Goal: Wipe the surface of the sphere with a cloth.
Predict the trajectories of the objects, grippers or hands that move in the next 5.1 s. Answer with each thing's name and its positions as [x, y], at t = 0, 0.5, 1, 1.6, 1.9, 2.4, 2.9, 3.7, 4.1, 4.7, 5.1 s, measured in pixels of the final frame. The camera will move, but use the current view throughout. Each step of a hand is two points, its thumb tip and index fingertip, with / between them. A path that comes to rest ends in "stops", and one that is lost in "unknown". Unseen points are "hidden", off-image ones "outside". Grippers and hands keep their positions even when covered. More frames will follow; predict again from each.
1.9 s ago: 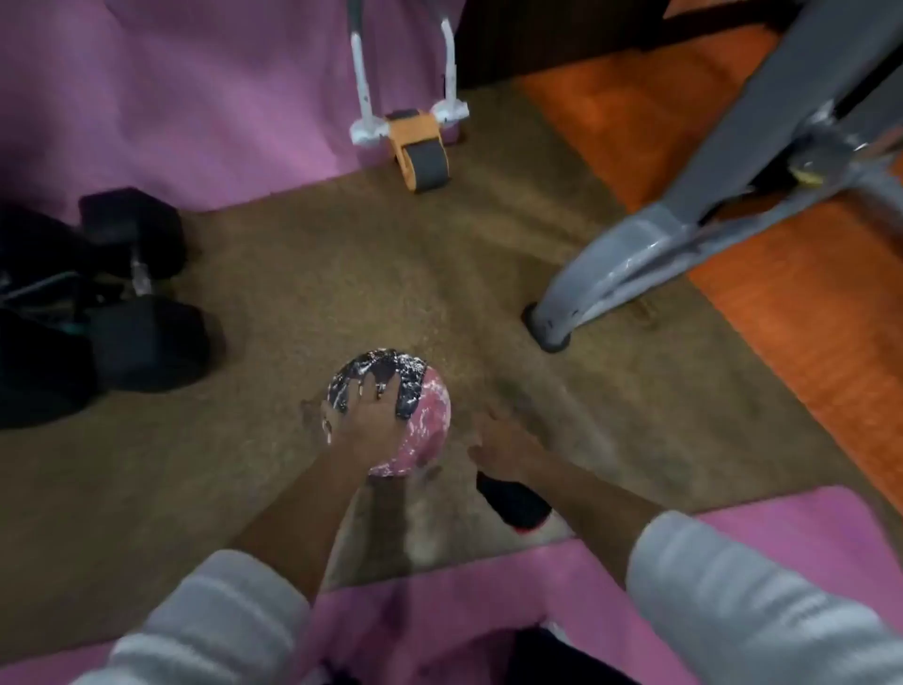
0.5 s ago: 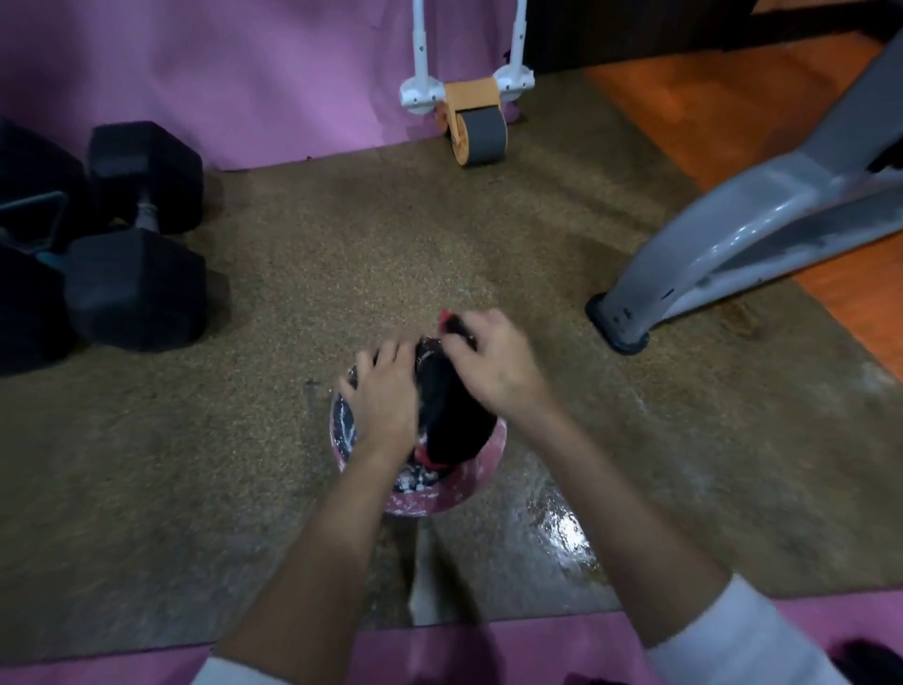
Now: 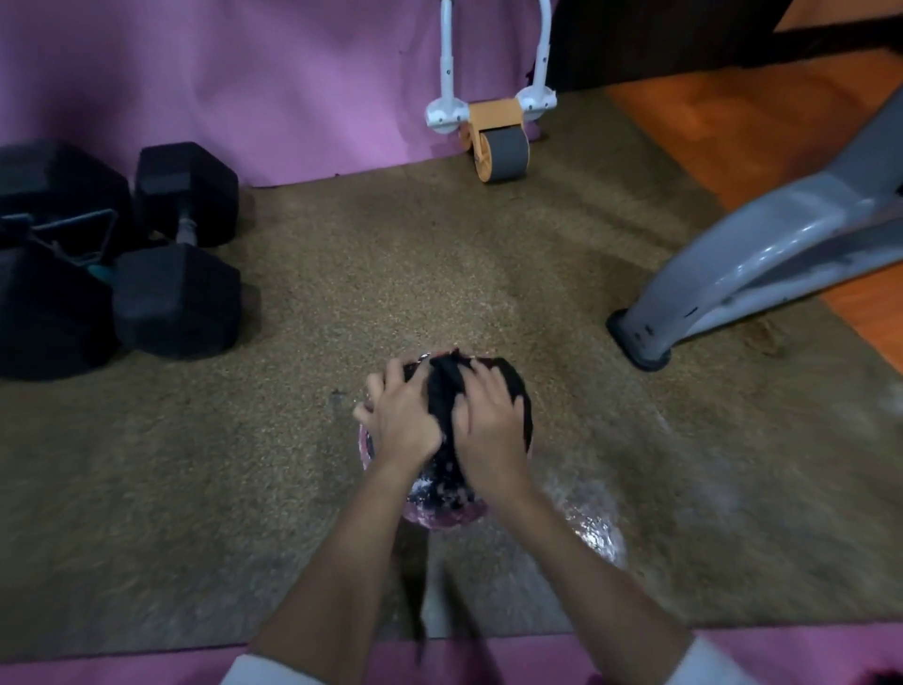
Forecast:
pink and black medicine ball: [444, 441] [445, 442] [444, 462] [448, 462] [448, 458] [460, 469] [459, 485] [459, 476] stops
black cloth with red trim: [473, 404] [470, 404] [469, 412] [479, 431] [474, 434] [487, 426] [477, 419] [479, 425] [484, 427] [494, 419] [485, 449]
left hand: [434, 388]/[438, 356] [431, 378]/[437, 355] [436, 405]/[431, 377] [433, 384]/[433, 362] [423, 383]/[430, 363] [447, 398]/[442, 375] [439, 417]/[435, 393] [433, 398]/[436, 384] [445, 399]/[435, 383] [457, 392]/[459, 373] [432, 388]/[443, 376]
right hand: [460, 390]/[456, 362] [460, 396]/[454, 373] [471, 371]/[468, 379] [471, 407]/[462, 397] [450, 419]/[448, 390] [473, 403]/[466, 393] [469, 389]/[468, 399] [467, 394]/[466, 400] [475, 397]/[470, 397] [489, 391]/[483, 395] [470, 435]/[470, 411]

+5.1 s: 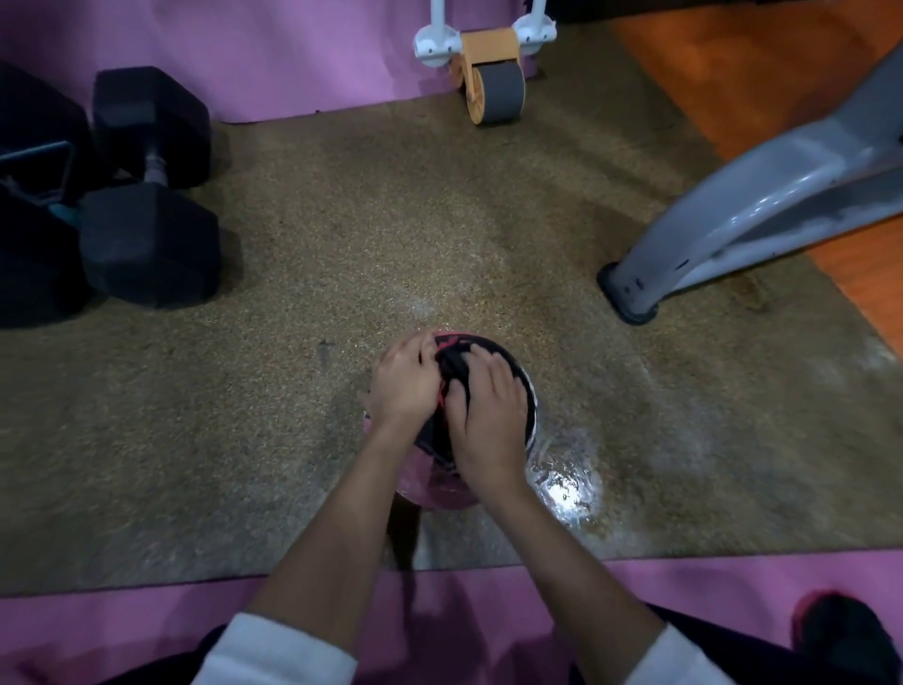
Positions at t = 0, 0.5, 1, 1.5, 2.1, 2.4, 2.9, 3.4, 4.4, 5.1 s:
black cloth with red trim: [473, 397] [486, 361] [478, 390] [476, 393] [482, 362] [475, 365] [476, 369] [476, 383] [472, 374] [470, 411]
left hand: [420, 338]/[431, 327] [443, 339]/[444, 322] [423, 342]/[431, 324] [419, 341]/[429, 325] [447, 336]/[440, 319] [438, 339]/[432, 322] [439, 351]/[433, 330] [437, 334]/[424, 332] [416, 351]/[417, 330] [423, 330]/[421, 326]
right hand: [458, 383]/[459, 361] [484, 324]/[478, 334] [455, 374]/[451, 354] [462, 379]/[454, 359] [486, 326]/[479, 338] [474, 324]/[466, 338] [478, 323]/[472, 339] [467, 358]/[456, 347] [470, 344]/[461, 348] [447, 410]/[446, 375]

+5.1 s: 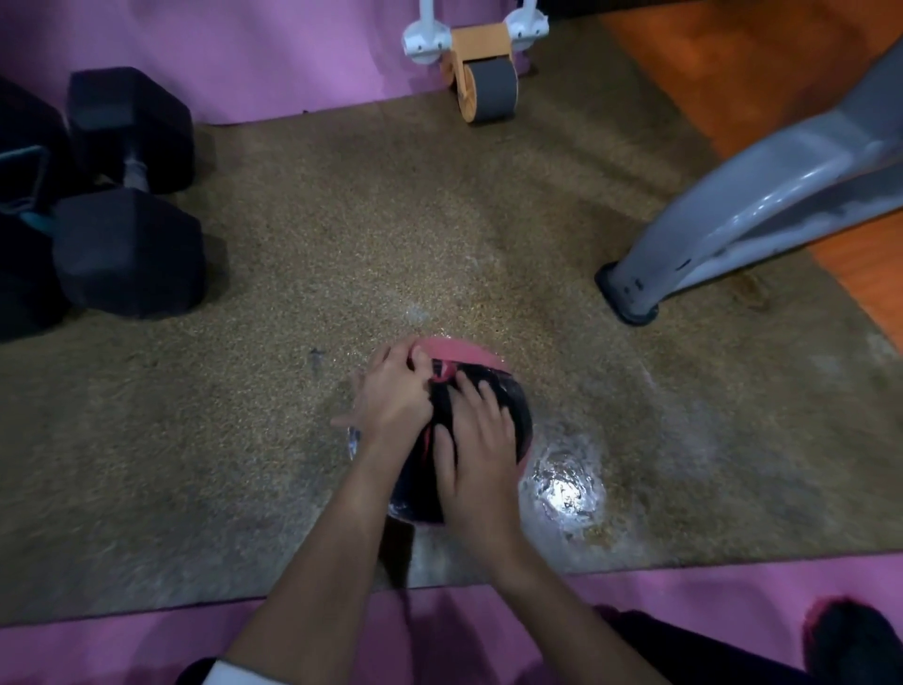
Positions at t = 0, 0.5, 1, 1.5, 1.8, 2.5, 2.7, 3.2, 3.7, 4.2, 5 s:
pink and black medicine ball: [440, 429] [439, 429] [441, 431] [449, 435] [446, 439] [441, 438] [439, 441] [442, 451] [438, 443] [441, 441] [439, 449]
black cloth with red trim: [468, 425] [467, 401] [483, 381] [471, 392] [487, 386] [474, 417] [468, 406] [476, 393] [467, 429] [476, 433] [469, 440]
left hand: [417, 340]/[415, 334] [420, 350]/[403, 341] [417, 358]/[395, 347] [426, 367]/[424, 348] [442, 359]/[438, 342] [416, 362]/[420, 342] [413, 368]/[419, 347] [447, 372]/[450, 350] [423, 363]/[421, 341] [423, 361]/[425, 337] [423, 362]/[422, 347]
right hand: [444, 425]/[442, 387] [453, 379]/[450, 368] [479, 331]/[472, 350] [470, 355]/[461, 362] [482, 338]/[476, 354] [463, 393]/[460, 375] [462, 376]/[459, 369] [473, 360]/[466, 361] [453, 418]/[446, 388] [468, 426]/[463, 387] [456, 440]/[454, 397]

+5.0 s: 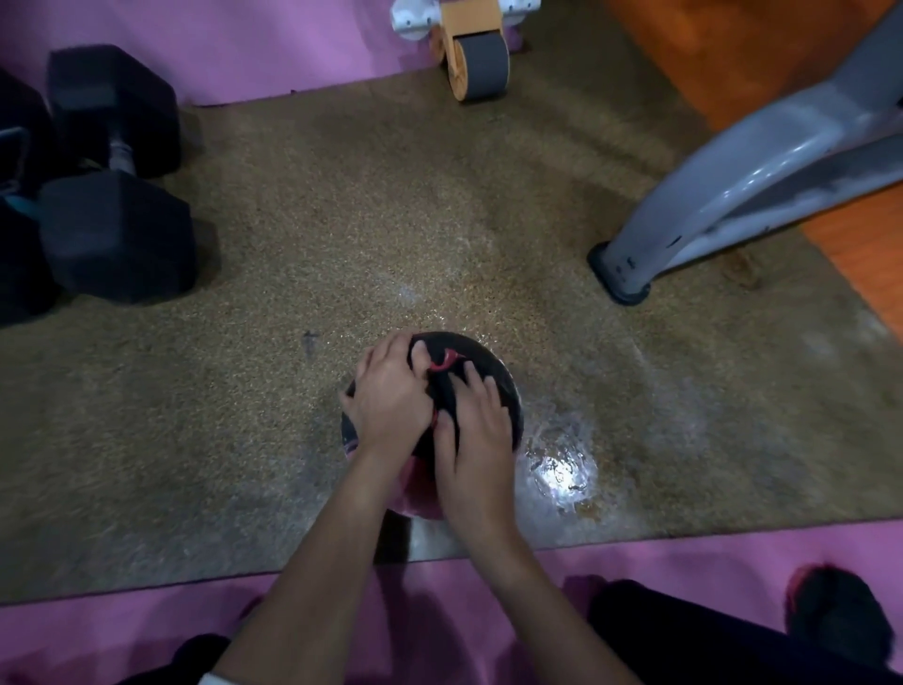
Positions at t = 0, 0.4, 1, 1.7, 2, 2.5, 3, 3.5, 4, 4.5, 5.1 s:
black cloth with red trim: [460, 414] [455, 410] [466, 375] [464, 395] [455, 372] [459, 381] [457, 400] [474, 387] [464, 368] [460, 366] [458, 399]
left hand: [414, 339]/[413, 326] [405, 344]/[417, 326] [419, 354]/[417, 330] [420, 344]/[425, 316] [411, 342]/[411, 320] [406, 333]/[405, 312] [400, 341]/[405, 316] [432, 333]/[441, 316] [410, 345]/[423, 324] [405, 349]/[412, 325] [397, 339]/[409, 324]
right hand: [446, 414]/[445, 374] [442, 407]/[440, 370] [458, 342]/[451, 349] [450, 388]/[445, 355] [449, 342]/[440, 343] [449, 366]/[442, 345] [445, 395]/[438, 358] [466, 358]/[451, 342] [459, 323]/[452, 335] [456, 323]/[453, 335] [450, 382]/[442, 356]

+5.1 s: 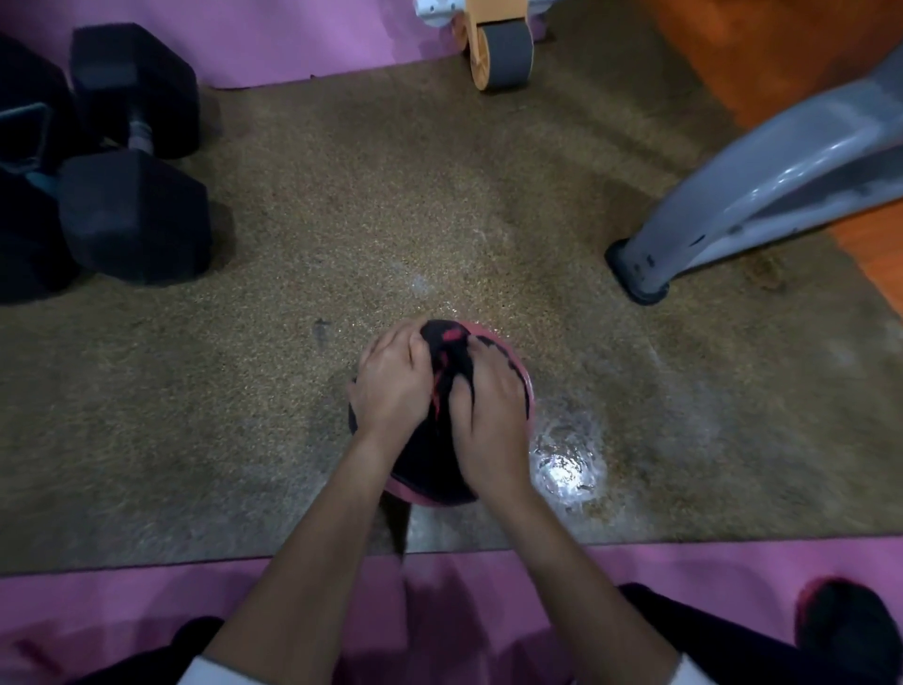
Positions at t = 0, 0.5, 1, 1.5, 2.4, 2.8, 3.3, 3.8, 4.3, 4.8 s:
black cloth with red trim: [470, 393] [480, 375] [477, 362] [461, 398] [457, 381] [457, 395] [469, 360] [475, 357] [465, 368] [483, 379]
left hand: [411, 329]/[422, 315] [409, 339]/[410, 319] [439, 333]/[431, 316] [414, 329]/[416, 316] [422, 333]/[426, 309] [414, 334]/[416, 311] [418, 340]/[416, 316] [438, 348]/[440, 321] [425, 336]/[425, 311] [450, 332]/[458, 301]
right hand: [463, 375]/[456, 348] [481, 342]/[469, 348] [475, 321]/[471, 340] [444, 389]/[440, 358] [449, 359]/[443, 336] [451, 383]/[446, 351] [468, 320]/[458, 337] [475, 316]/[463, 326] [466, 343]/[450, 344] [481, 361]/[473, 331]

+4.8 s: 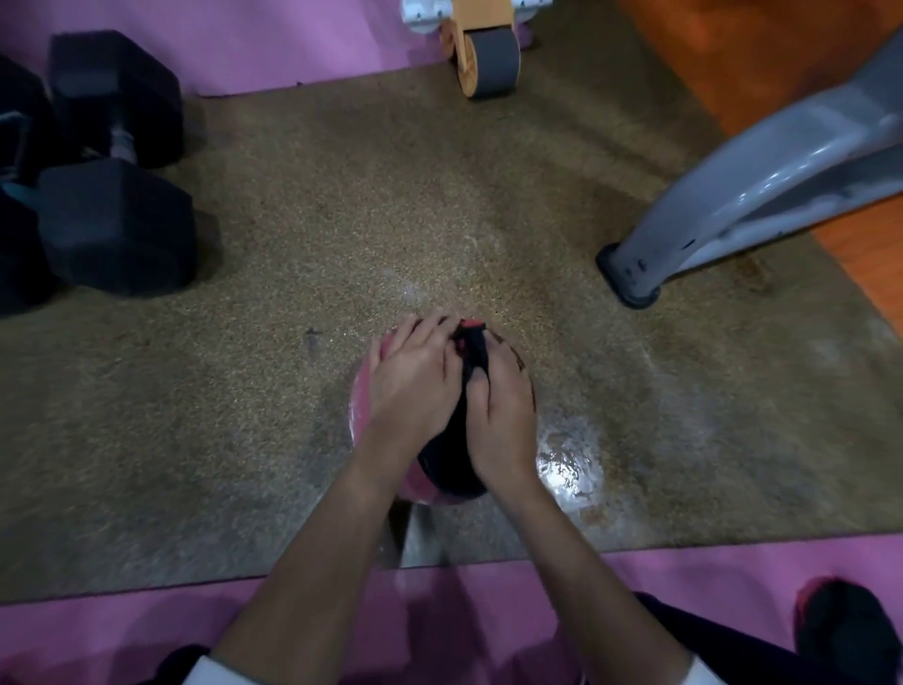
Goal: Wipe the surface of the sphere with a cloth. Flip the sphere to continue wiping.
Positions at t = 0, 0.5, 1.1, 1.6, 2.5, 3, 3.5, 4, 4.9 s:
pink and black medicine ball: [442, 411] [432, 417] [435, 427] [433, 425] [426, 424] [429, 424] [451, 433] [451, 415] [422, 430]
black cloth with red trim: [480, 387] [475, 377] [468, 376] [465, 411] [451, 408] [475, 376] [514, 362] [516, 376] [444, 405]
left hand: [445, 341]/[452, 308] [420, 354]/[415, 322] [427, 350]/[431, 321] [413, 340]/[426, 322] [381, 351]/[390, 331] [417, 346]/[421, 329] [406, 342]/[437, 368] [399, 338]/[402, 331] [385, 348]/[387, 328]
right hand: [478, 369]/[468, 339] [475, 348]/[461, 342] [469, 340]/[458, 340] [457, 410]/[452, 368] [447, 394]/[438, 365] [480, 344]/[467, 354] [502, 348]/[486, 371] [518, 366]/[505, 361] [428, 400]/[431, 363]

